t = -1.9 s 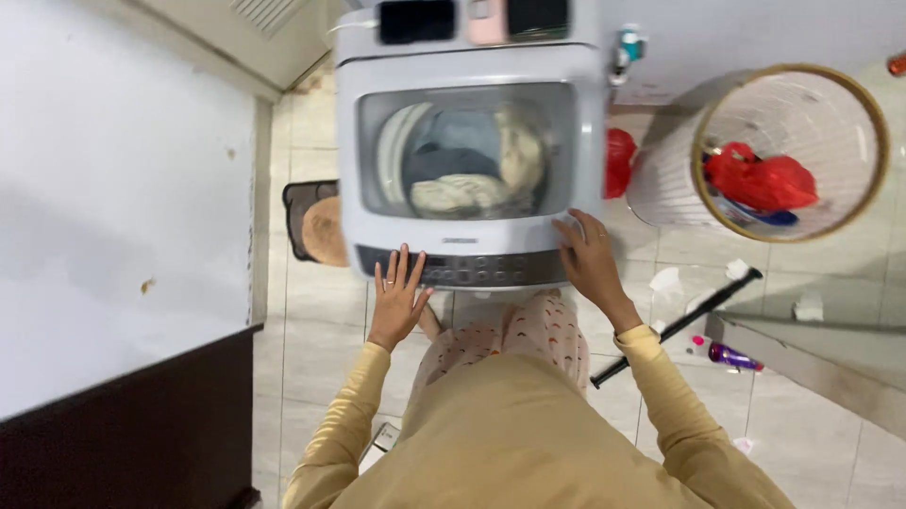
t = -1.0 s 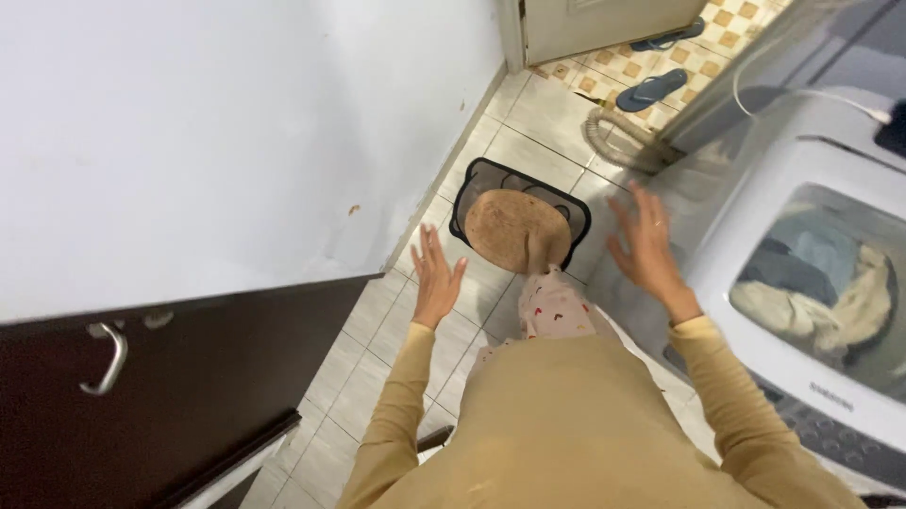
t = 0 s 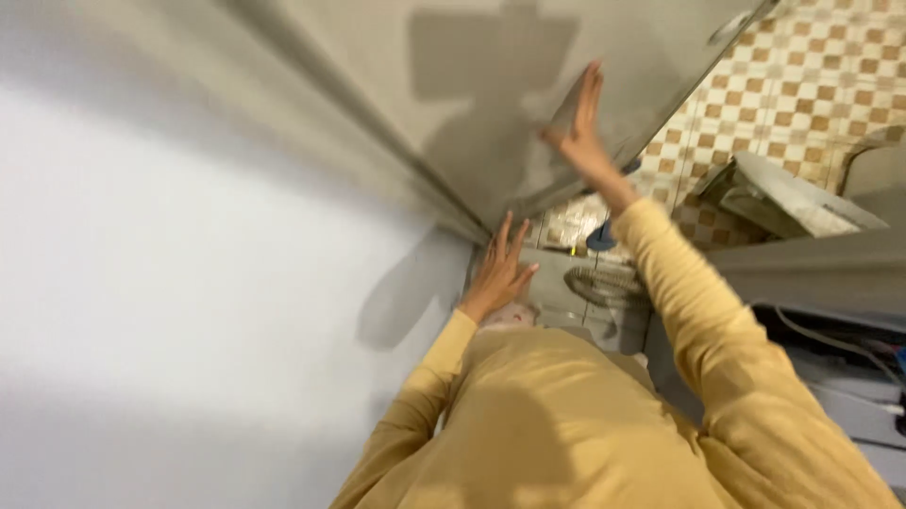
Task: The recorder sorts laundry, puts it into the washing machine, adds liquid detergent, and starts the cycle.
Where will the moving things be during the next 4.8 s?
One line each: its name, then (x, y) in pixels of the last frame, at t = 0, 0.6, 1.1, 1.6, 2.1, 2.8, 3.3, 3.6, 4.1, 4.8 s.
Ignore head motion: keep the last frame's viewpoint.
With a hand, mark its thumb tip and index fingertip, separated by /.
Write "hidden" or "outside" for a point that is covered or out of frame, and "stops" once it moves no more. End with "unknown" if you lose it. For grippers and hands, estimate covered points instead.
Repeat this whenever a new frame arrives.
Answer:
gold and lilac detergent bottle: hidden hidden hidden outside outside outside outside outside outside (826, 78)
yellow bottle cap: hidden hidden hidden outside outside outside outside outside outside (835, 98)
beige door with vent: (545, 85) outside stops
left hand: (538, 264)/(524, 219) (611, 105)/(617, 55) outside outside outside (594, 6)/outside outside outside outside (752, 95)/(881, 38)
right hand: (544, 127)/(595, 56) (728, 89)/(749, 72) (740, 15)/outside outside outside outside outside outside outside (804, 98)/(867, 79)

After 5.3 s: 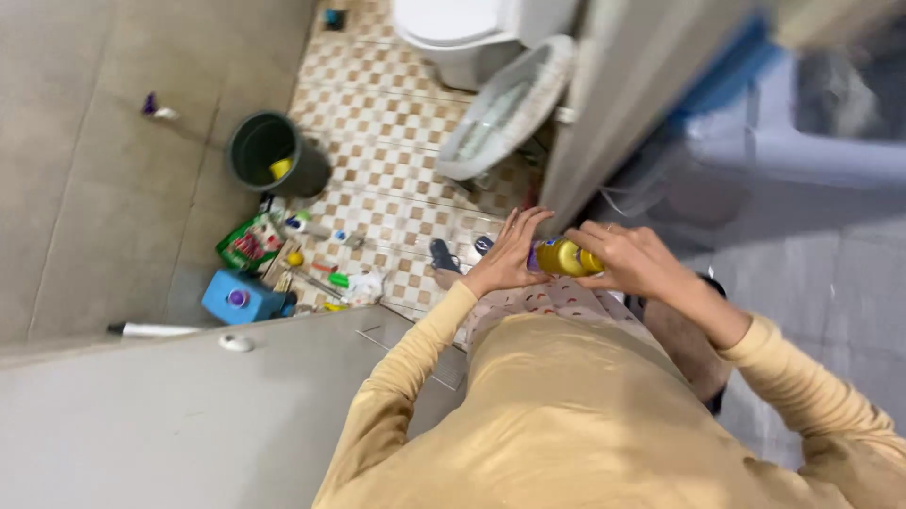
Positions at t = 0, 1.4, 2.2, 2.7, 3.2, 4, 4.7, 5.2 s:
gold and lilac detergent bottle: (553, 257) outside outside outside outside outside outside outside
yellow bottle cap: (589, 259) outside outside outside outside outside outside outside
washing machine lid with window: hidden (830, 54) (830, 54) (854, 40) outside outside stops
left hand: (552, 281)/(549, 210) outside outside outside outside outside outside outside
right hand: (581, 280)/(571, 230) outside outside outside outside outside outside outside

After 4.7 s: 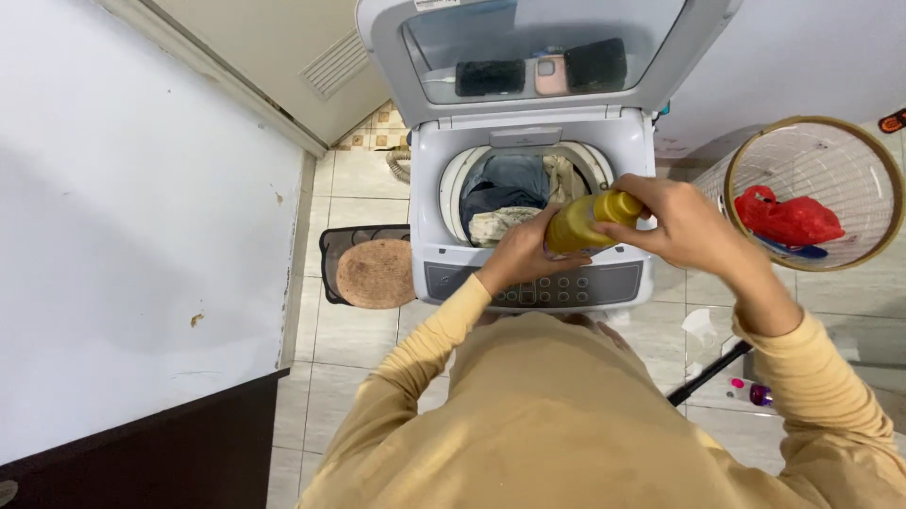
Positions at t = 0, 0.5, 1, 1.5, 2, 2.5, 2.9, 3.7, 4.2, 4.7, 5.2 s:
gold and lilac detergent bottle: (575, 230) (650, 244) (751, 335) (737, 316) (638, 207) (527, 139) (485, 140) (469, 129) (464, 118) (465, 117) (494, 159)
yellow bottle cap: (623, 206) (715, 243) (825, 373) (809, 353) (741, 241) (617, 188) (587, 180) (571, 180) (568, 172) stops
left hand: (586, 263)/(571, 209) (630, 281)/(641, 223) (706, 356)/(748, 315) (697, 343)/(738, 300) (619, 230)/(646, 176) (514, 162)/(539, 112) (481, 161)/(501, 114) (465, 132)/(490, 107) (459, 122)/(491, 97) (461, 121)/(492, 97) (488, 187)/(480, 134)
right hand: (602, 225)/(623, 198) (703, 271)/(709, 219) (786, 365)/(845, 346) (784, 358)/(810, 333) (725, 266)/(760, 221) (616, 216)/(624, 167) (587, 207)/(592, 160) (571, 209)/(574, 161) (569, 204)/(571, 156) (567, 204)/(570, 157) (570, 198)/(573, 150)

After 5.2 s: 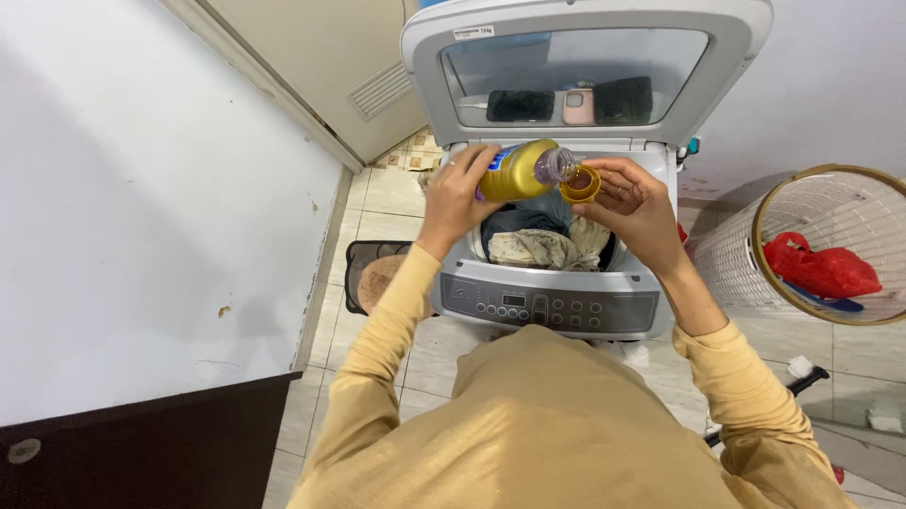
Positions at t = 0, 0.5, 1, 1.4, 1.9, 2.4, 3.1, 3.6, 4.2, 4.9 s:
gold and lilac detergent bottle: (510, 173) (484, 212) (457, 226) (460, 224) (463, 226) (471, 227) (472, 227) (473, 227) (484, 212) (478, 154)
yellow bottle cap: (579, 184) (568, 161) (576, 159) (558, 154) (573, 146) (589, 151) (604, 145) (595, 138) (588, 184) (565, 188)
left hand: (503, 199)/(497, 147) (507, 235)/(473, 202) (481, 246)/(447, 215) (482, 247)/(450, 216) (484, 247)/(452, 214) (489, 250)/(458, 214) (490, 252)/(460, 216) (492, 250)/(461, 214) (490, 237)/(468, 194) (469, 171)/(484, 128)
right hand: (577, 209)/(582, 165) (568, 176)/(563, 140) (580, 171)/(569, 145) (562, 167)/(553, 137) (572, 167)/(566, 136) (591, 171)/(584, 142) (594, 157)/(616, 132) (584, 156)/(600, 132) (591, 201)/(591, 173) (563, 212)/(565, 171)

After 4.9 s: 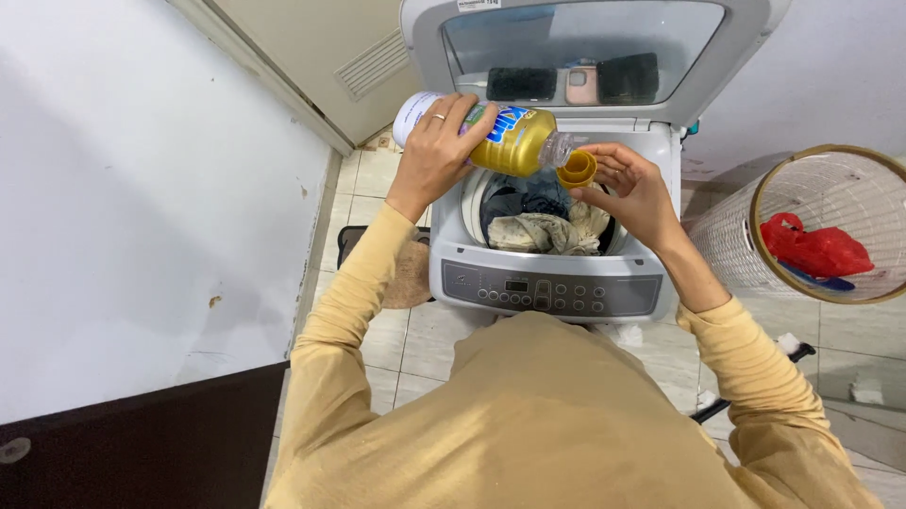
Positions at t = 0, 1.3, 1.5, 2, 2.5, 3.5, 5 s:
gold and lilac detergent bottle: (486, 134) (476, 118) (477, 116) (479, 114) (484, 124) (491, 216) (579, 190)
yellow bottle cap: (576, 170) (570, 166) (572, 166) (573, 166) (575, 166) (617, 145) (617, 150)
left hand: (474, 152)/(493, 106) (473, 119)/(500, 94) (474, 117)/(501, 92) (475, 116)/(504, 91) (476, 134)/(503, 98) (512, 241)/(482, 206) (589, 224)/(561, 176)
right hand: (574, 195)/(577, 152) (571, 194)/(572, 152) (572, 194)/(573, 152) (573, 195)/(574, 152) (575, 195)/(577, 152) (616, 165)/(611, 135) (620, 136)/(609, 137)

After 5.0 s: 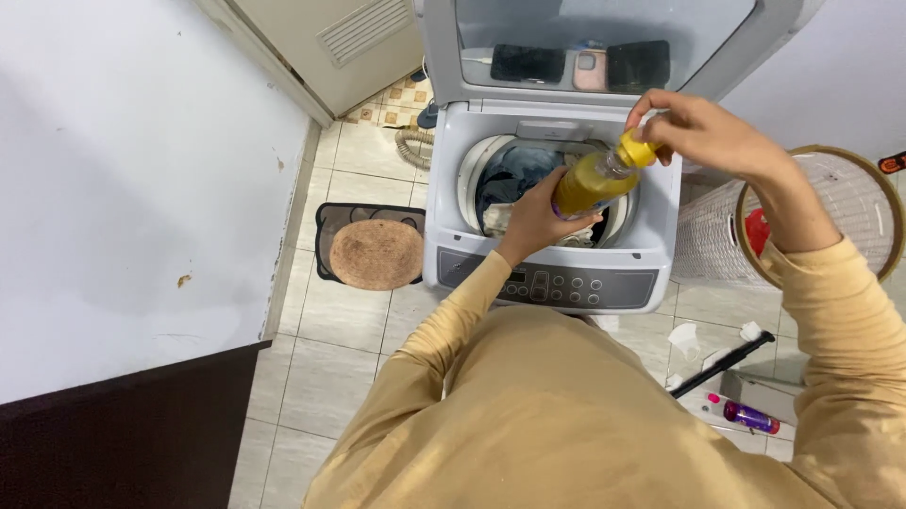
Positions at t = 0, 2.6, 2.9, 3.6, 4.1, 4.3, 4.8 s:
gold and lilac detergent bottle: (590, 185) hidden (688, 130) (641, 153) (637, 165) stops
yellow bottle cap: (638, 147) hidden (754, 106) (680, 127) (672, 146) stops
washing machine lid with window: (597, 40) (556, 176) (558, 183) stops
left hand: (599, 221)/(572, 169) (535, 260)/(557, 255) (537, 272)/(554, 243) (525, 213)/(525, 180) (487, 275)/(472, 240) (493, 296)/(474, 260) (484, 334)/(469, 293)

